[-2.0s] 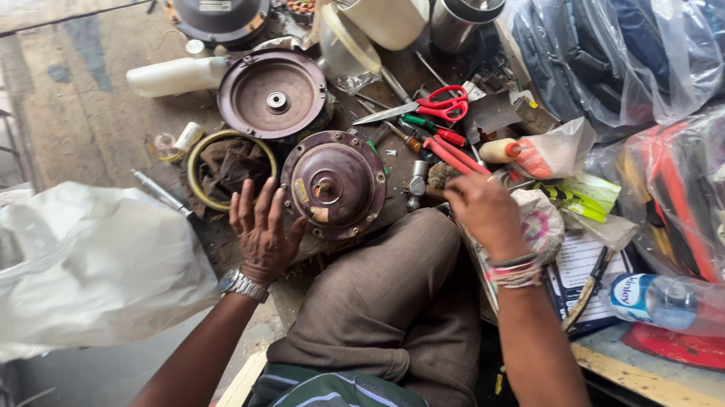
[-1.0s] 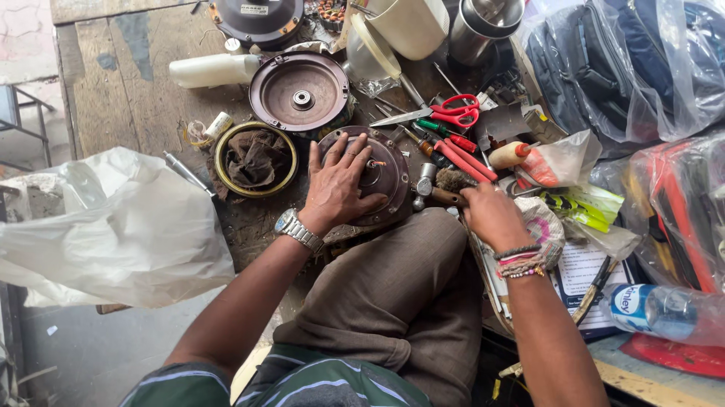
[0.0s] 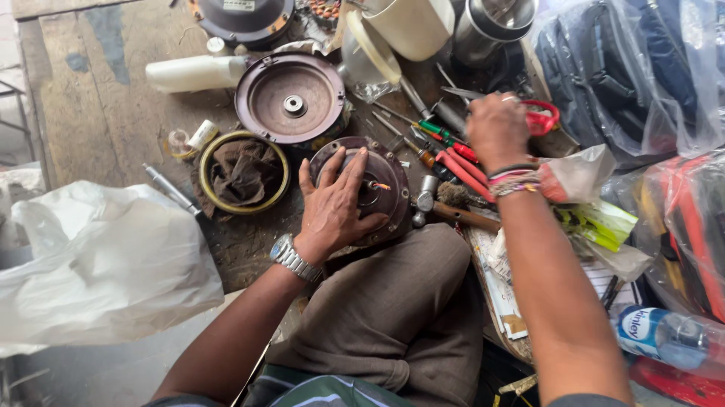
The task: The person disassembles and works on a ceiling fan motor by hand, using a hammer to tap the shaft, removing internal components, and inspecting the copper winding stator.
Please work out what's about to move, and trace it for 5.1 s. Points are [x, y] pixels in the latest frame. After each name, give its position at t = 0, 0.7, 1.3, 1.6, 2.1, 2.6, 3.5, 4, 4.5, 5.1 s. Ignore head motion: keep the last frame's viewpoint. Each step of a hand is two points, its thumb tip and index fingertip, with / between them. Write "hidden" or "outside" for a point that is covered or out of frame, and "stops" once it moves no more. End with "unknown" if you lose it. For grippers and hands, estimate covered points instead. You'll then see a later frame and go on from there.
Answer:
maroon fan motor housing with copper stator: [359, 189] [354, 195] [344, 214] stops
short steel pipe: [453, 119] [446, 181] [372, 173] [365, 160] [348, 176] [345, 174] [347, 177] [346, 179] stops
ball-peen hammer with wooden handle: [455, 213] [455, 213] [452, 215] [451, 217] [446, 220] [469, 201] [438, 256] [399, 226] [407, 230] [393, 232]
left hand: [386, 219]/[363, 147] [383, 223]/[353, 141] [376, 214]/[359, 141] [381, 179]/[372, 156] [371, 194]/[352, 170] [367, 191]/[343, 169] [366, 192]/[353, 160] [367, 196]/[351, 165] [365, 196]/[354, 161] [369, 201]/[357, 171]
right hand: [472, 117]/[477, 110] [433, 193]/[465, 164] [413, 202]/[425, 169] [480, 236]/[486, 216] [472, 239]/[472, 218] [488, 232]/[486, 207] [432, 297]/[465, 253] [425, 256]/[434, 212] [434, 268]/[449, 226] [413, 267]/[418, 216]

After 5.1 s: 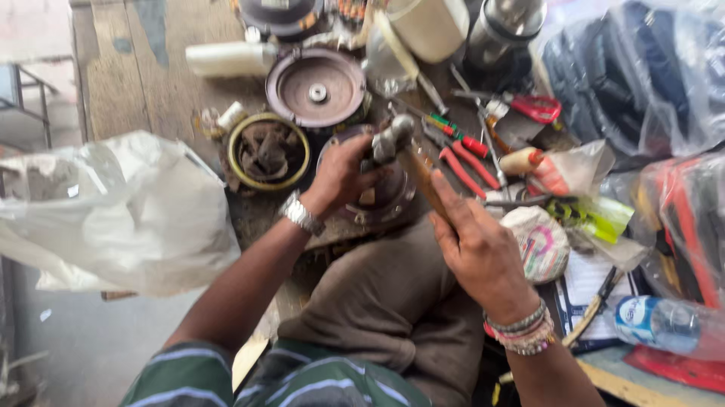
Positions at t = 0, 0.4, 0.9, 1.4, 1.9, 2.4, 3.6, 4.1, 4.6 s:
ball-peen hammer with wooden handle: [419, 175] [436, 168] [434, 169] [425, 172] [404, 181] [431, 167] [590, 88] [440, 166] [667, 107]
right hand: [431, 220]/[439, 170] [451, 210]/[471, 167] [447, 213]/[459, 170] [443, 218]/[458, 177] [420, 225]/[421, 175] [443, 212]/[457, 165] [535, 191]/[575, 148] [450, 206]/[460, 161] [555, 204]/[575, 184]

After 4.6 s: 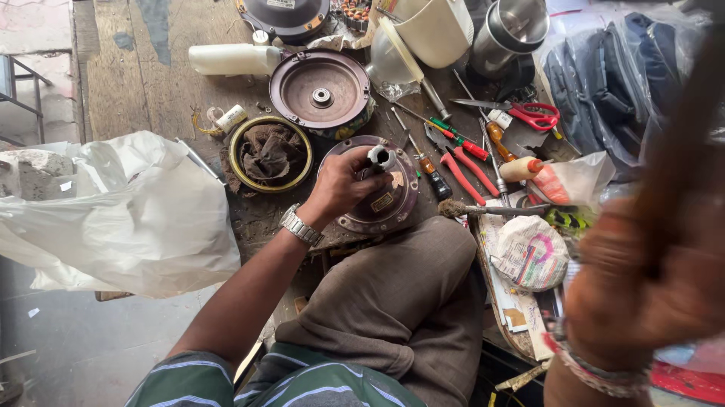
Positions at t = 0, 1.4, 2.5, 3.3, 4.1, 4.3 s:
ball-peen hammer with wooden handle: [680, 124] [424, 193] [424, 182] [413, 190] [503, 146] [487, 160]
right hand: [565, 216]/[584, 196] [436, 237]/[439, 188] [449, 239]/[465, 185] [435, 229]/[449, 178] [504, 226]/[544, 178] [460, 225]/[491, 177]

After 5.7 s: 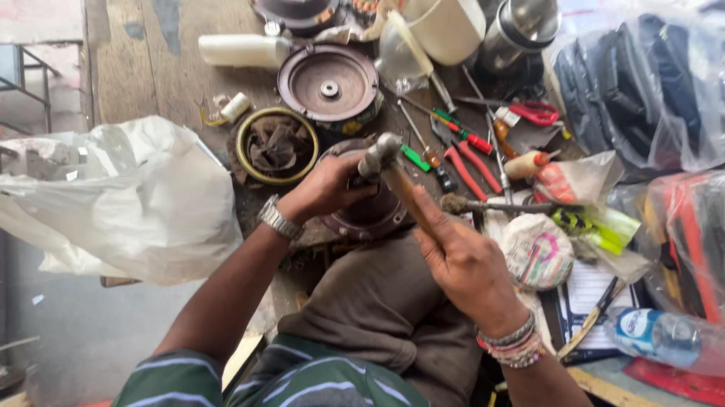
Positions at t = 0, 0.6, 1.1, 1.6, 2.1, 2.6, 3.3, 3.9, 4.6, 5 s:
maroon fan motor housing with copper stator: [364, 189] [364, 189] [364, 189] [364, 189] [364, 189] [364, 189] [364, 189] [373, 187] [410, 155] [396, 147]
short steel pipe: [364, 173] [368, 178] [370, 177] [367, 176] [366, 163] [339, 125] [286, 209] [276, 199] stops
ball-peen hammer with wooden handle: [406, 192] [549, 179] [554, 184] [574, 192] [479, 186] [498, 206] stops
left hand: [376, 191]/[382, 157] [380, 198]/[380, 181] [381, 198]/[382, 178] [380, 194]/[381, 177] [378, 181]/[375, 163] [364, 136]/[356, 121] [273, 210]/[283, 195] [347, 226]/[353, 211] [392, 131]/[377, 129] [393, 113]/[381, 117]
right hand: [415, 237]/[418, 185] [499, 249]/[536, 204] [485, 248]/[541, 203] [468, 253]/[495, 204] [481, 219]/[491, 186] [448, 205]/[454, 178] [400, 202]/[399, 185] [414, 195]/[417, 181] [371, 209]/[428, 149] [360, 188]/[403, 127]

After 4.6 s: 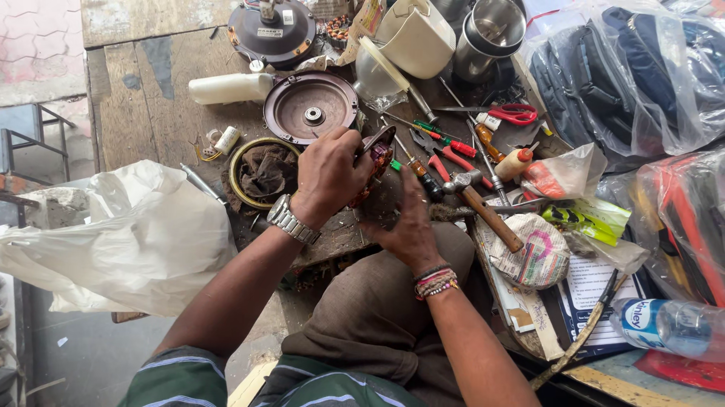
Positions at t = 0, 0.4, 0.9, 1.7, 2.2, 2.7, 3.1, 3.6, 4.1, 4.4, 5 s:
left hand: [369, 151]/[355, 151] [367, 135]/[358, 139] [367, 136]/[357, 142] [371, 135]/[361, 138] [372, 136]/[360, 137] [368, 134]/[355, 136] [365, 133]/[355, 135] [365, 136]/[354, 136] [343, 139]/[340, 145] [335, 140]/[342, 142] [342, 147]/[340, 131]
right hand: [361, 226]/[406, 164] [349, 208]/[380, 147] [363, 186]/[393, 146] [394, 210]/[401, 203] [392, 219]/[399, 207] [396, 184]/[399, 163] [386, 177]/[386, 146] [381, 184]/[380, 157] [402, 164]/[405, 155] [411, 162]/[411, 152] [420, 159]/[422, 148]

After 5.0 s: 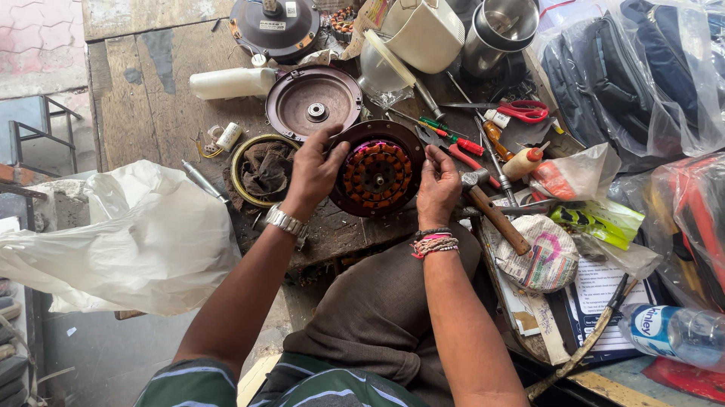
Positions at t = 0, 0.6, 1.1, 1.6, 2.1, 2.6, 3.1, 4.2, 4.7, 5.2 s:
dirty brown rag: [266, 170] [277, 166] [269, 166] [209, 112] [277, 154] [277, 154] [260, 136] [252, 143] [300, 128] [284, 130]
round gold-rimmed tin: [268, 172] [268, 172] [268, 172] [268, 172] [268, 172] [270, 171] [243, 127] [264, 105] [243, 113] [246, 107]
left hand: [346, 145]/[344, 128] [287, 173]/[269, 152] [263, 154]/[260, 151] [236, 136]/[216, 106] [317, 207]/[321, 195] [299, 196]/[293, 189] [246, 144]/[236, 149] [273, 116]/[262, 115] [232, 132]/[235, 139] [242, 118]/[242, 125]
right hand: [427, 158]/[429, 147] [432, 166]/[431, 152] [429, 167]/[430, 152] [431, 167]/[431, 152] [430, 166]/[430, 151] [432, 164]/[431, 150] [430, 166]/[430, 152] [431, 169]/[430, 154] [433, 172]/[434, 157] [422, 172]/[434, 152]

